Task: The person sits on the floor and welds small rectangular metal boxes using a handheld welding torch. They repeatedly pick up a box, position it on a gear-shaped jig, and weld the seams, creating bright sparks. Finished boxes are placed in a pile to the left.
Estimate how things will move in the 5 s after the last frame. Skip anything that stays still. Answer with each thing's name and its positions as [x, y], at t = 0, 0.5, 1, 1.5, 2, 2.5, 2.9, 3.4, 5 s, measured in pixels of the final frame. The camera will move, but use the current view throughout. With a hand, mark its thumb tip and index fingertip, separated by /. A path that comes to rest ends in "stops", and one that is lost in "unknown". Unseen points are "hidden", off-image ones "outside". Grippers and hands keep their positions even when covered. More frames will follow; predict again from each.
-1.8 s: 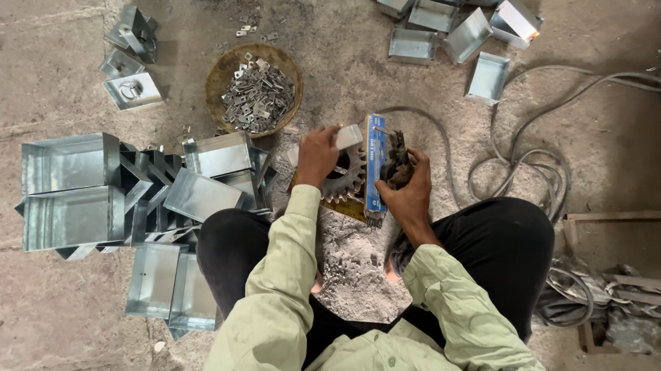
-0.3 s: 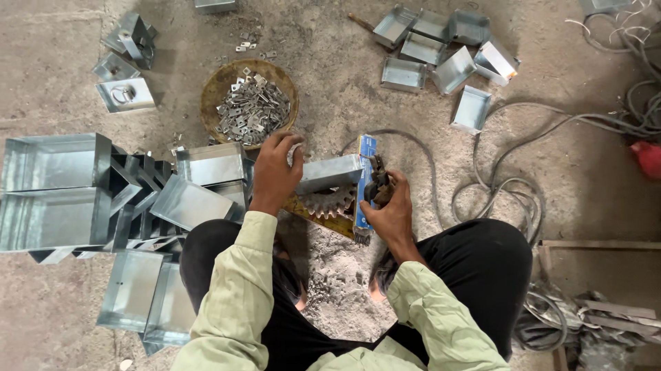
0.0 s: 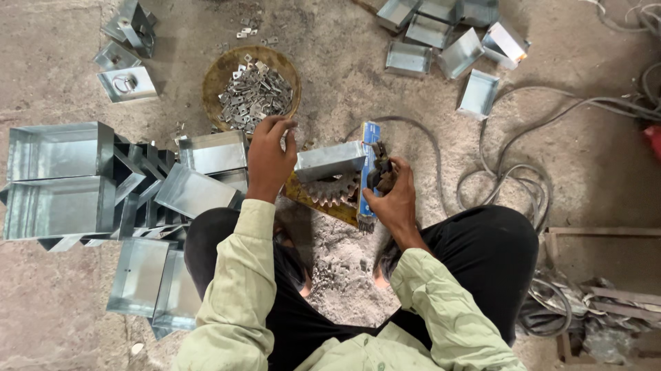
handheld welding electrode holder: [383, 172] [381, 172] [387, 172] [393, 168] [394, 167] [385, 172] [384, 173] [383, 173] [413, 167]
rectangular galvanized metal box: [329, 162] [329, 162] [329, 162] [335, 155] [329, 134] [327, 141] [327, 141] [327, 142] [360, 43]
left hand: [291, 134]/[294, 125] [292, 134]/[294, 127] [281, 130]/[280, 115] [341, 170]/[329, 130] [316, 139]/[319, 137] [325, 144]/[325, 147] [326, 145]/[324, 149] [325, 144]/[323, 149] [360, 125]/[363, 98]
right hand: [366, 188]/[393, 157] [366, 189]/[391, 158] [369, 185]/[401, 157] [372, 181]/[408, 155] [372, 181]/[408, 153] [369, 188]/[398, 158] [369, 190]/[395, 160] [369, 191]/[395, 160] [393, 180]/[426, 159]

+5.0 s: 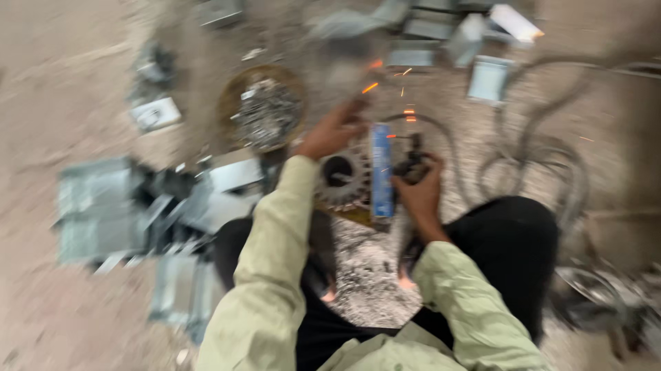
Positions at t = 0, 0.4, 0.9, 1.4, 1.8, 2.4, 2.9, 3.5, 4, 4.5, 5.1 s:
handheld welding electrode holder: [412, 165] [411, 165] [387, 163] [388, 168] [394, 164] [380, 168] [376, 169] [375, 168] [376, 170] [385, 165] [387, 163]
rectangular galvanized metal box: [346, 52] [371, 43] [407, 32] [451, 17] stops
rectangular galvanized metal box: [203, 294] [203, 294] [203, 294] [168, 241] [322, 161] [330, 157] [323, 162] [323, 162] [323, 162] [323, 162] [318, 116]
left hand: [355, 129]/[356, 103] [206, 190]/[198, 177] [243, 293]/[233, 285] [186, 253]/[158, 256] [324, 175]/[318, 149] [331, 171]/[329, 144] [305, 135]/[296, 112] [283, 125]/[271, 103] [283, 123]/[271, 100] [299, 125]/[287, 109] [327, 136]/[317, 127]
right hand: [393, 179]/[424, 155] [391, 178]/[424, 154] [370, 178]/[399, 150] [371, 182]/[400, 156] [374, 177]/[407, 151] [363, 184]/[388, 152] [359, 186]/[381, 149] [360, 184]/[383, 151] [361, 185]/[381, 152] [366, 177]/[393, 149] [368, 178]/[398, 149]

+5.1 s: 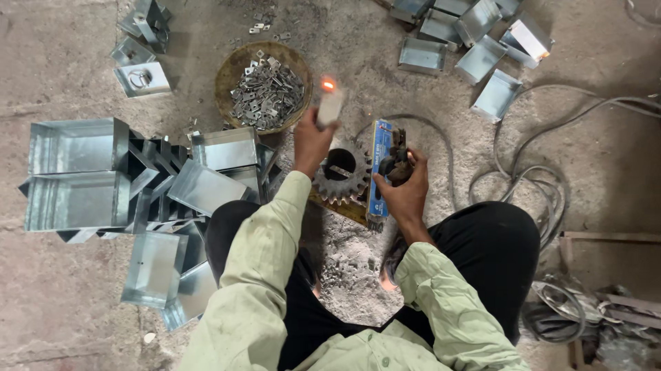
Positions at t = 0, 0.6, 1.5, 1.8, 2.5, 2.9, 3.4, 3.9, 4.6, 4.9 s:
rectangular galvanized metal box: [329, 106] [333, 135] [332, 132] [331, 134] [329, 135] [345, 154] [349, 155] [338, 156] stops
left hand: [336, 128]/[326, 117] [328, 136]/[331, 138] [329, 137]/[332, 138] [328, 136]/[331, 140] [337, 151]/[342, 147] [347, 146]/[353, 139] [344, 140]/[348, 125] [264, 109]/[268, 98] [268, 112]/[273, 99] [268, 111]/[268, 95]
right hand: [375, 175]/[409, 148] [370, 183]/[398, 154] [371, 186]/[396, 156] [377, 179]/[406, 153] [382, 178]/[415, 152] [380, 179]/[413, 152] [376, 181]/[405, 150] [371, 181]/[399, 149] [372, 182]/[396, 152] [380, 174]/[411, 145]

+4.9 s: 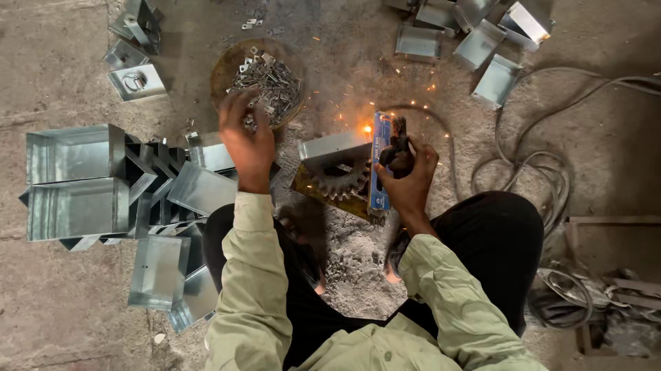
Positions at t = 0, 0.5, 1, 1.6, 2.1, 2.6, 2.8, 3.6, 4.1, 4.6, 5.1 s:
handheld welding electrode holder: [398, 153] [397, 155] [391, 157] [389, 158] [388, 157] [389, 159] [389, 159] [402, 156] [407, 164] [390, 161] [402, 167]
rectangular galvanized metal box: [335, 150] [344, 120] [336, 126] [336, 130] [336, 131] [334, 131] [334, 132] [282, 132] outside [487, 16] [491, 33]
rectangular galvanized metal box: [159, 272] [159, 272] [159, 272] [159, 272] [159, 272] [159, 272] [159, 272] [159, 272] [159, 272] [150, 278] [184, 266]
left hand: [261, 107]/[260, 90] [342, 136]/[330, 122] [331, 128]/[332, 127] [331, 130]/[339, 133] [331, 131]/[340, 135] [331, 132]/[339, 136] [332, 132]/[340, 137] [284, 110]/[287, 113] [336, 148]/[339, 120] [177, 283]/[161, 279] [162, 273]/[165, 265]
right hand: [379, 167]/[410, 136] [377, 170]/[410, 140] [371, 174]/[402, 141] [370, 174]/[399, 142] [370, 174]/[399, 142] [371, 176]/[393, 145] [371, 176]/[395, 146] [383, 167]/[416, 144] [386, 174]/[417, 152] [374, 172]/[403, 147] [384, 178]/[414, 155]

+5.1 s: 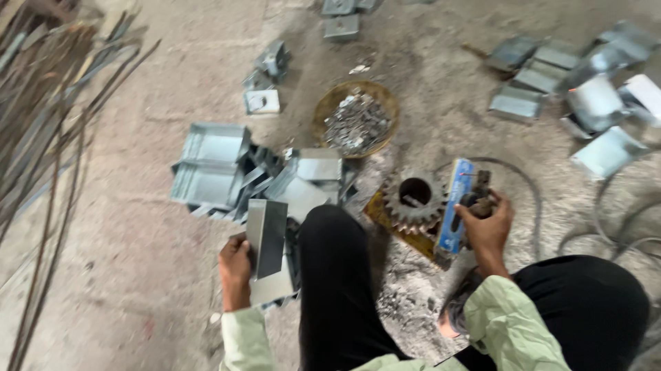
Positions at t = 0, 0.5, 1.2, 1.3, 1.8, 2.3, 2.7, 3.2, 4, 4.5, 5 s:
rectangular galvanized metal box: [266, 237] [421, 168] [431, 171] [432, 172] [427, 168] stops
left hand: [248, 238]/[251, 234] [418, 181]/[423, 153] [429, 179]/[431, 151] [433, 168]/[431, 144] [412, 139]/[410, 127] [400, 134]/[402, 124] [404, 134]/[403, 123] [407, 139]/[405, 125] [412, 137]/[413, 128] [408, 138]/[409, 128] [396, 127]/[392, 115]
right hand: [457, 207]/[492, 192] [459, 198]/[497, 182] [453, 201]/[487, 180] [453, 202]/[486, 181] [455, 205]/[483, 185] [454, 203]/[485, 181] [451, 204]/[482, 180] [477, 197]/[484, 189] [454, 201]/[484, 179] [450, 204]/[480, 180] [463, 195]/[495, 181]

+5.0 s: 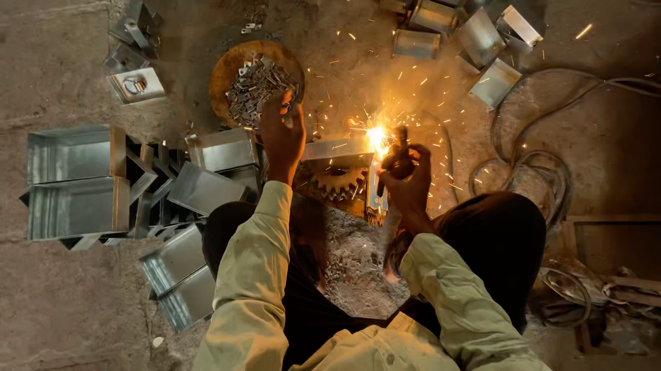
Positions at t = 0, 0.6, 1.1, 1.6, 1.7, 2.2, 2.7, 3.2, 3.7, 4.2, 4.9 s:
handheld welding electrode holder: [399, 160] [421, 165] [391, 164] [388, 163] [387, 162] [387, 163] [388, 167] [394, 157] stops
rectangular galvanized metal box: [337, 154] [352, 137] [337, 130] [336, 132] [337, 132] [335, 131] [336, 130] [337, 130] [329, 144] [349, 158] [354, 150]
left hand: [298, 109]/[290, 95] [349, 152]/[340, 137] [333, 133]/[334, 134] [332, 136]/[336, 136] [332, 135]/[337, 136] [332, 135]/[336, 138] [335, 141]/[340, 139] [332, 133]/[331, 134] [343, 158]/[343, 150] [340, 149]/[348, 140] [340, 132]/[347, 119]
right hand: [383, 170]/[410, 149] [424, 160]/[411, 166] [372, 179]/[403, 152] [372, 181]/[399, 149] [372, 180]/[399, 148] [371, 182]/[396, 149] [373, 176]/[397, 150] [378, 174]/[406, 146] [380, 175]/[410, 147] [377, 177]/[410, 148] [377, 179]/[407, 149]

